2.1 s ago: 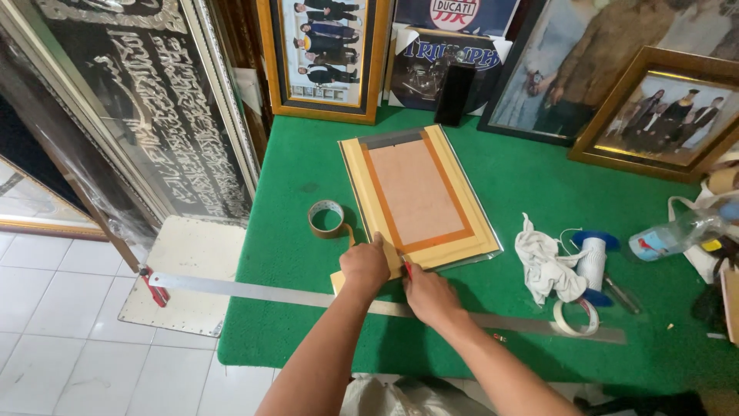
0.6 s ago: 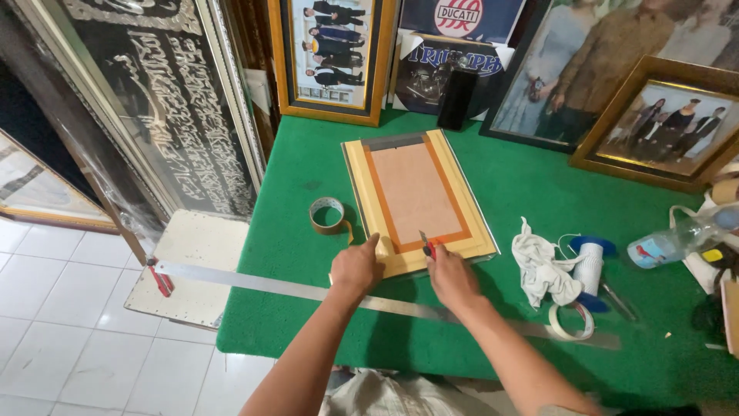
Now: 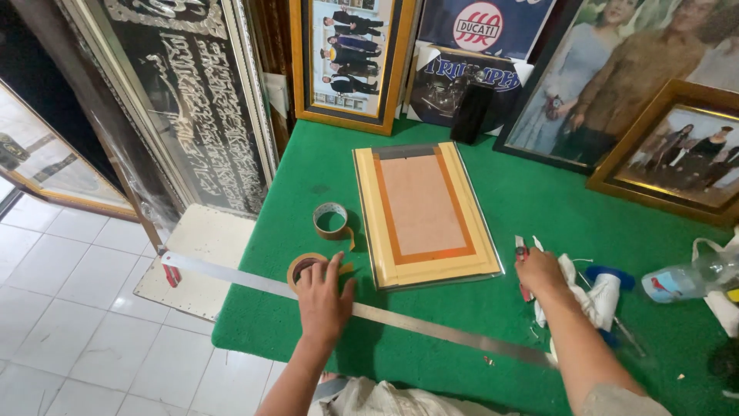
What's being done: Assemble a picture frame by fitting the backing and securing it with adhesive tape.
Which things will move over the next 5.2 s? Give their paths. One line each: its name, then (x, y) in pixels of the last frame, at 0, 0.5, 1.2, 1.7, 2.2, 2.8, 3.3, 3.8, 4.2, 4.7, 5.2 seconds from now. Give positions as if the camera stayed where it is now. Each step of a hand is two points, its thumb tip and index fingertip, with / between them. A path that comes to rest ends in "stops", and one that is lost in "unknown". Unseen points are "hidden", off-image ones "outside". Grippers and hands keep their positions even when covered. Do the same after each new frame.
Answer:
small gold picture frame with taped backing: (426, 215) (428, 215) (445, 188) (446, 173) (454, 219) (442, 218) stops
brown packing tape roll: (330, 221) (330, 221) (330, 221) (330, 221) (330, 221) (330, 221) (389, 237) (376, 253) (387, 259) (400, 265) hidden
left hand: (350, 283)/(340, 255) (401, 207)/(367, 187) (441, 148)/(407, 134) (518, 177)/(527, 170) (388, 224)/(374, 201) (335, 238)/(335, 223) (397, 250)/(394, 246) (379, 270)/(382, 250) (394, 272)/(391, 245) (412, 276)/(409, 253) (412, 275)/(410, 251)
right hand: (521, 262)/(528, 260) (466, 206)/(480, 199) (487, 209)/(484, 223) (524, 197)/(546, 195) (509, 228)/(513, 247) (476, 237)/(487, 227) (387, 265)/(412, 225) (464, 246)/(470, 248) (488, 258)/(491, 257) (491, 268)/(495, 267) (488, 272)/(496, 269)

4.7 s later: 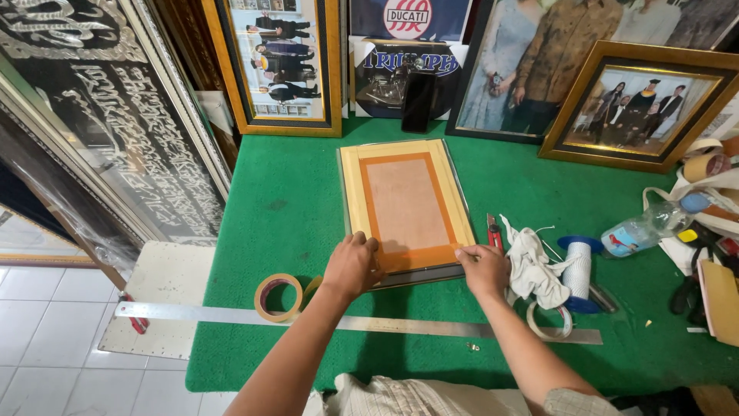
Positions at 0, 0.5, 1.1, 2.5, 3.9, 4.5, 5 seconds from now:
red utility knife: (494, 235) (494, 235) (494, 235) (494, 235) (387, 276) (384, 281) (410, 256)
brown packing tape roll: (367, 268) hidden hidden (337, 263) (355, 257) (353, 250) (344, 266)
white cloth rag: (533, 268) (533, 268) (517, 263) (422, 293) (463, 322) stops
left hand: (381, 276)/(374, 254) (382, 275)/(376, 251) (380, 276)/(371, 253) (349, 277)/(340, 260) (370, 274)/(360, 250) (362, 267)/(355, 240) (353, 292)/(348, 263)
right hand: (460, 252)/(464, 251) (457, 257)/(464, 253) (509, 259)/(516, 232) (413, 284)/(405, 263) (390, 288)/(394, 302) (383, 290)/(385, 304) (399, 260)/(403, 274)

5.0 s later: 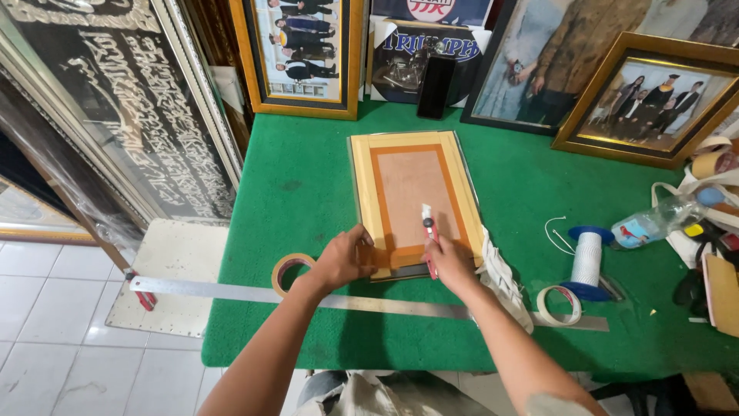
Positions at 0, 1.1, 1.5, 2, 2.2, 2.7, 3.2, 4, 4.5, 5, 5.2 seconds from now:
red utility knife: (431, 240) (511, 240) stops
tan paper tape roll: (293, 275) (353, 257) (346, 271) (333, 273) stops
brown packing tape roll: (364, 248) (303, 206) stops
white cloth rag: (502, 283) (502, 283) (502, 283) (502, 283) (502, 283) (502, 283) (472, 263) (400, 256) (389, 271) (450, 248) (554, 230)
left hand: (375, 274)/(369, 246) (365, 282)/(361, 271) (374, 264)/(351, 253) (386, 270)/(362, 251) (385, 269)/(364, 250) (383, 267)/(364, 249) (370, 255)/(366, 254) stops
right hand: (420, 244)/(422, 258) (391, 255)/(392, 229) (461, 250)/(466, 248) (471, 259)/(474, 255) (472, 259)/(474, 256) (479, 263)/(499, 232) (462, 281)/(462, 249) (398, 290)/(394, 274) (388, 300)/(389, 299) (451, 274)/(440, 255) (543, 241)/(541, 212)

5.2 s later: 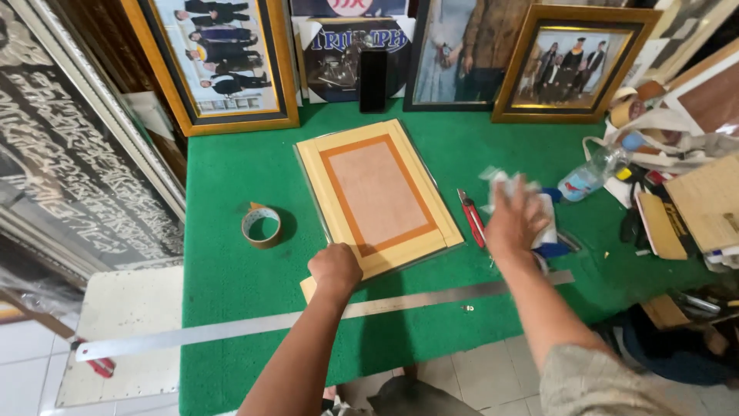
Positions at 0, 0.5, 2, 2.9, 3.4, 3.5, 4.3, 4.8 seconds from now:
small gold picture frame with taped backing: (376, 195) (376, 195) (376, 195) (394, 195) (382, 99) (377, 88) (294, 42) (377, 127)
red utility knife: (472, 220) (423, 229) (433, 217) (493, 215) stops
tan paper tape roll: (309, 289) (312, 287) (302, 243) (290, 260) stops
left hand: (345, 260)/(342, 263) (343, 260)/(343, 262) (323, 258)/(312, 229) (366, 231)/(339, 231) (275, 76)/(292, 96) (282, 71)/(292, 84) outside (258, 105)/(281, 109)
right hand: (504, 211)/(497, 183) (418, 240)/(421, 241) (430, 232)/(431, 234) (459, 189)/(463, 184) (474, 69)/(451, 93) (464, 64)/(446, 77) outside/(363, 6) (446, 96)/(436, 114)

